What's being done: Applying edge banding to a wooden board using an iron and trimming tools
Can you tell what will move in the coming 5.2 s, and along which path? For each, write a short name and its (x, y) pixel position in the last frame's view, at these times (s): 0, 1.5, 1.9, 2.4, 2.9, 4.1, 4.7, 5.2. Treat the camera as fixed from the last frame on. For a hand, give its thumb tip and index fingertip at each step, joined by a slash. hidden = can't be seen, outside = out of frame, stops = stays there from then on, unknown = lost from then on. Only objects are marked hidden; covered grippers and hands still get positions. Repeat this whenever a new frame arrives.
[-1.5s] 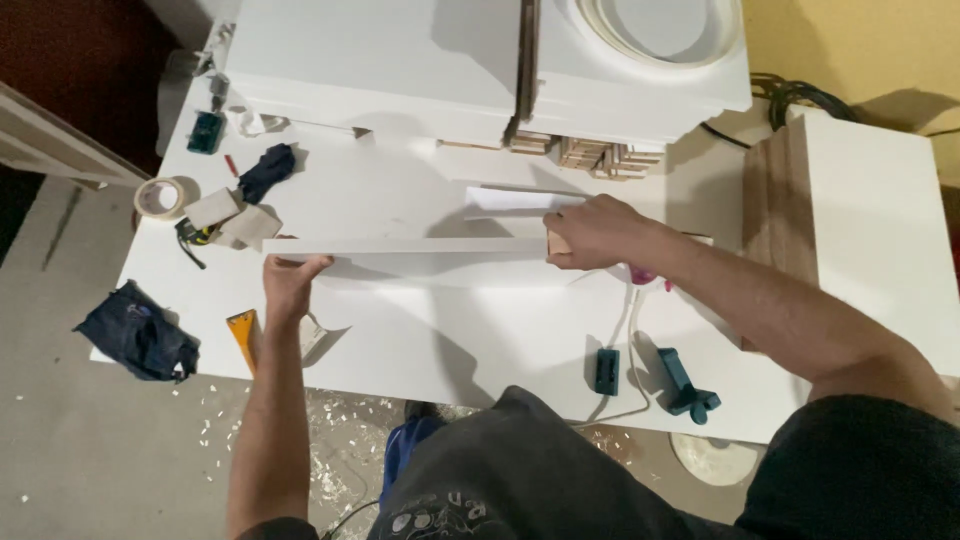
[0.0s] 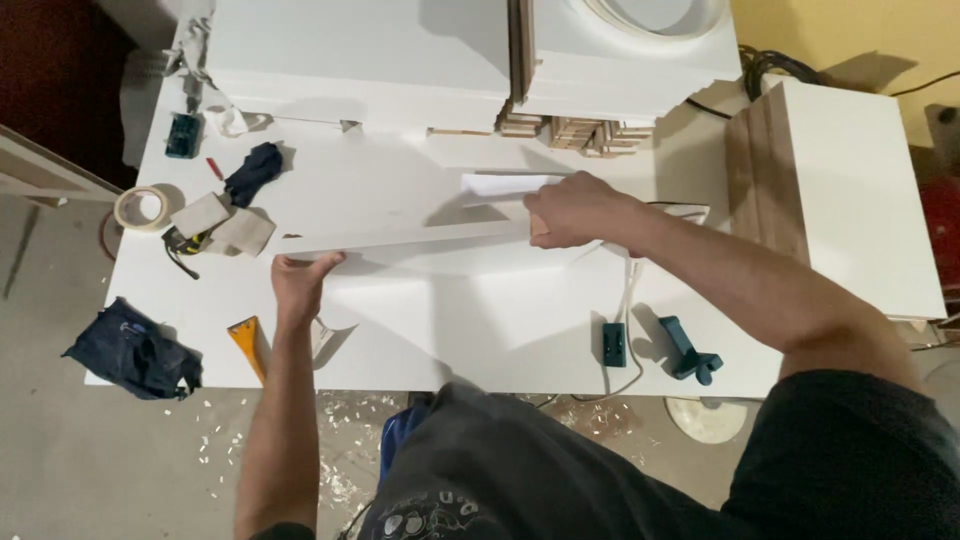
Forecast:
white laminated board: (450, 252) (448, 240) (465, 240) (475, 254) (469, 254) (449, 264) (466, 275) (462, 246)
small wooden block: (537, 226) (580, 299) stops
teal end cutter with knob and handle: (687, 353) (687, 353) (600, 326) (308, 279) (283, 260) (277, 250) (310, 327) (578, 188)
left hand: (348, 265)/(321, 242) (321, 250)/(288, 234) (305, 252)/(292, 245) (310, 258)/(306, 246) (313, 266)/(311, 250) (273, 248)/(277, 253) (279, 273)/(323, 248) (633, 144)/(583, 133)
right hand: (535, 241)/(530, 205) (695, 329)/(674, 332) (622, 330)/(609, 309) (338, 297)/(334, 266) (316, 278)/(310, 251) (306, 282)/(323, 241) (450, 267)/(454, 248) (589, 237)/(603, 214)

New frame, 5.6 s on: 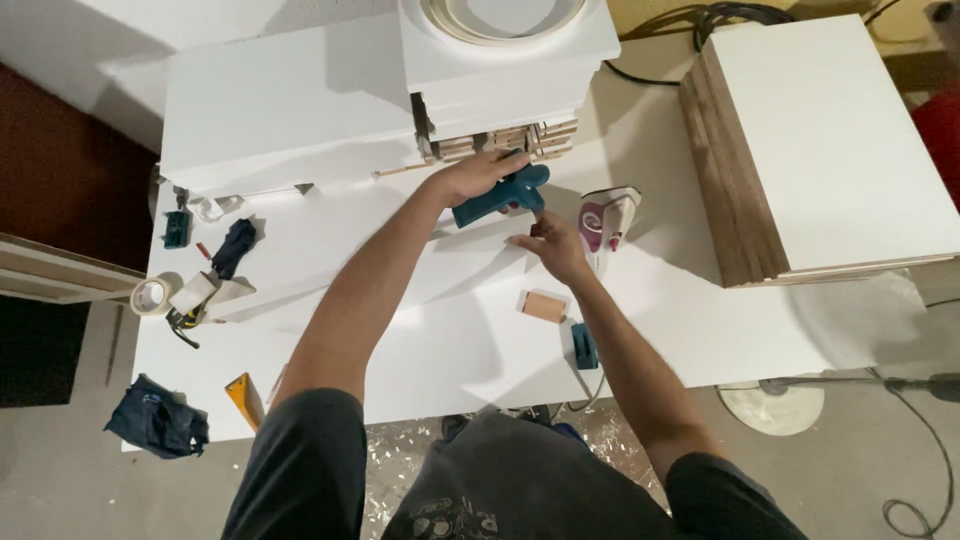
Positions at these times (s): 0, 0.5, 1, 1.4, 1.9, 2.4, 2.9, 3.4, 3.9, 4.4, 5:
white laminated board: (413, 270) (416, 277) (380, 280) (382, 280) (376, 285) (382, 272) (389, 277) (410, 331) (432, 356) (468, 359) (431, 364)
teal end cutter with knob and handle: (506, 195) (510, 216) (525, 214) (530, 214) (539, 212) (682, 345) (690, 324) stops
left hand: (545, 154)/(527, 160) (548, 183)/(533, 183) (508, 237)/(494, 210) (512, 238)/(502, 208) (521, 244)/(506, 181) (509, 241)/(507, 192) (396, 275)/(393, 250) (369, 342)/(377, 324) (436, 438)/(427, 401) (312, 380)/(306, 370) (424, 414)/(444, 379)
right hand: (511, 240)/(530, 230) (510, 241)/(523, 232) (518, 235)/(526, 230) (525, 205)/(528, 211) (537, 198)/(547, 200) (680, 335)/(699, 345) (592, 304)/(611, 286) (518, 342)/(518, 326) (470, 390)/(471, 394) (504, 414)/(502, 418) (573, 348)/(586, 344)

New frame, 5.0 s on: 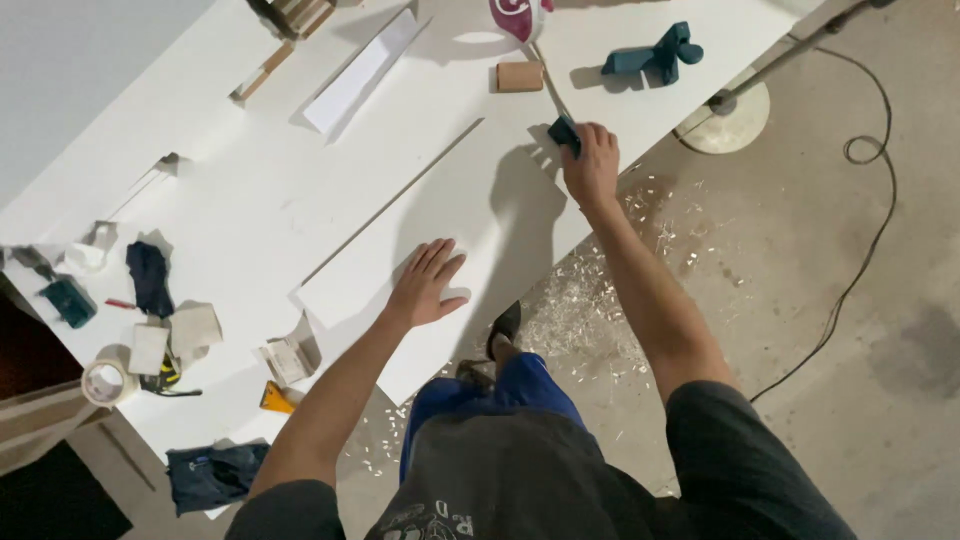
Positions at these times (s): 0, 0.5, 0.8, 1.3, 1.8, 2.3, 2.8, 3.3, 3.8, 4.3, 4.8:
small wooden block: (519, 77) (519, 77) (519, 77) (519, 77) (519, 77) (519, 77) (519, 77) (526, 63) (466, 230) (413, 303) (310, 462)
teal rectangular edge trimmer: (566, 135) (541, 281) (441, 416) (403, 415) (465, 358) (598, 241) (584, 170) (574, 157) (564, 145) stops
curled piece of sandpaper: (286, 359) (286, 359) (286, 359) (286, 359) (286, 359) (286, 359) (286, 359) (286, 359) (286, 359) (286, 359) (307, 361)
left hand: (467, 299)/(465, 256) (467, 299)/(463, 259) (472, 302)/(466, 263) (467, 299)/(464, 261) (470, 300)/(469, 266) (467, 307)/(474, 276) (471, 302)/(476, 274) (476, 296)/(481, 270) (471, 299)/(473, 267) (398, 318)/(401, 309) (305, 351)/(291, 326)
right hand: (565, 150)/(576, 137) (529, 278)/(560, 258) (449, 405)/(464, 390) (408, 406)/(426, 394) (469, 348)/(487, 341) (600, 227)/(605, 228) (586, 170)/(594, 162) (527, 91)/(518, 57) (471, 234)/(480, 229) (444, 292)/(466, 278) (358, 419)/(370, 404)

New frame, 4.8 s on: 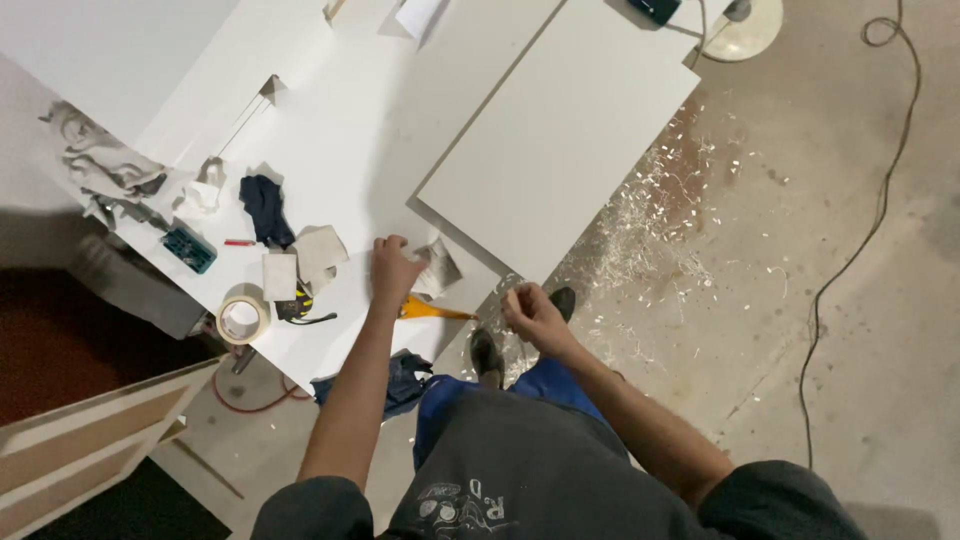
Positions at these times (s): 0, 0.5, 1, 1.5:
small wooden block: (514, 301) (524, 335) (620, 376) (631, 344)
curled piece of sandpaper: (435, 268) (525, 272) (618, 342) (641, 313)
left hand: (425, 266)/(405, 246) (502, 286)/(502, 281) (601, 394)/(616, 391) (599, 323)/(615, 310)
right hand: (508, 303)/(511, 293) (507, 344)/(519, 312) (588, 356)/(623, 337) (598, 340)/(633, 317)

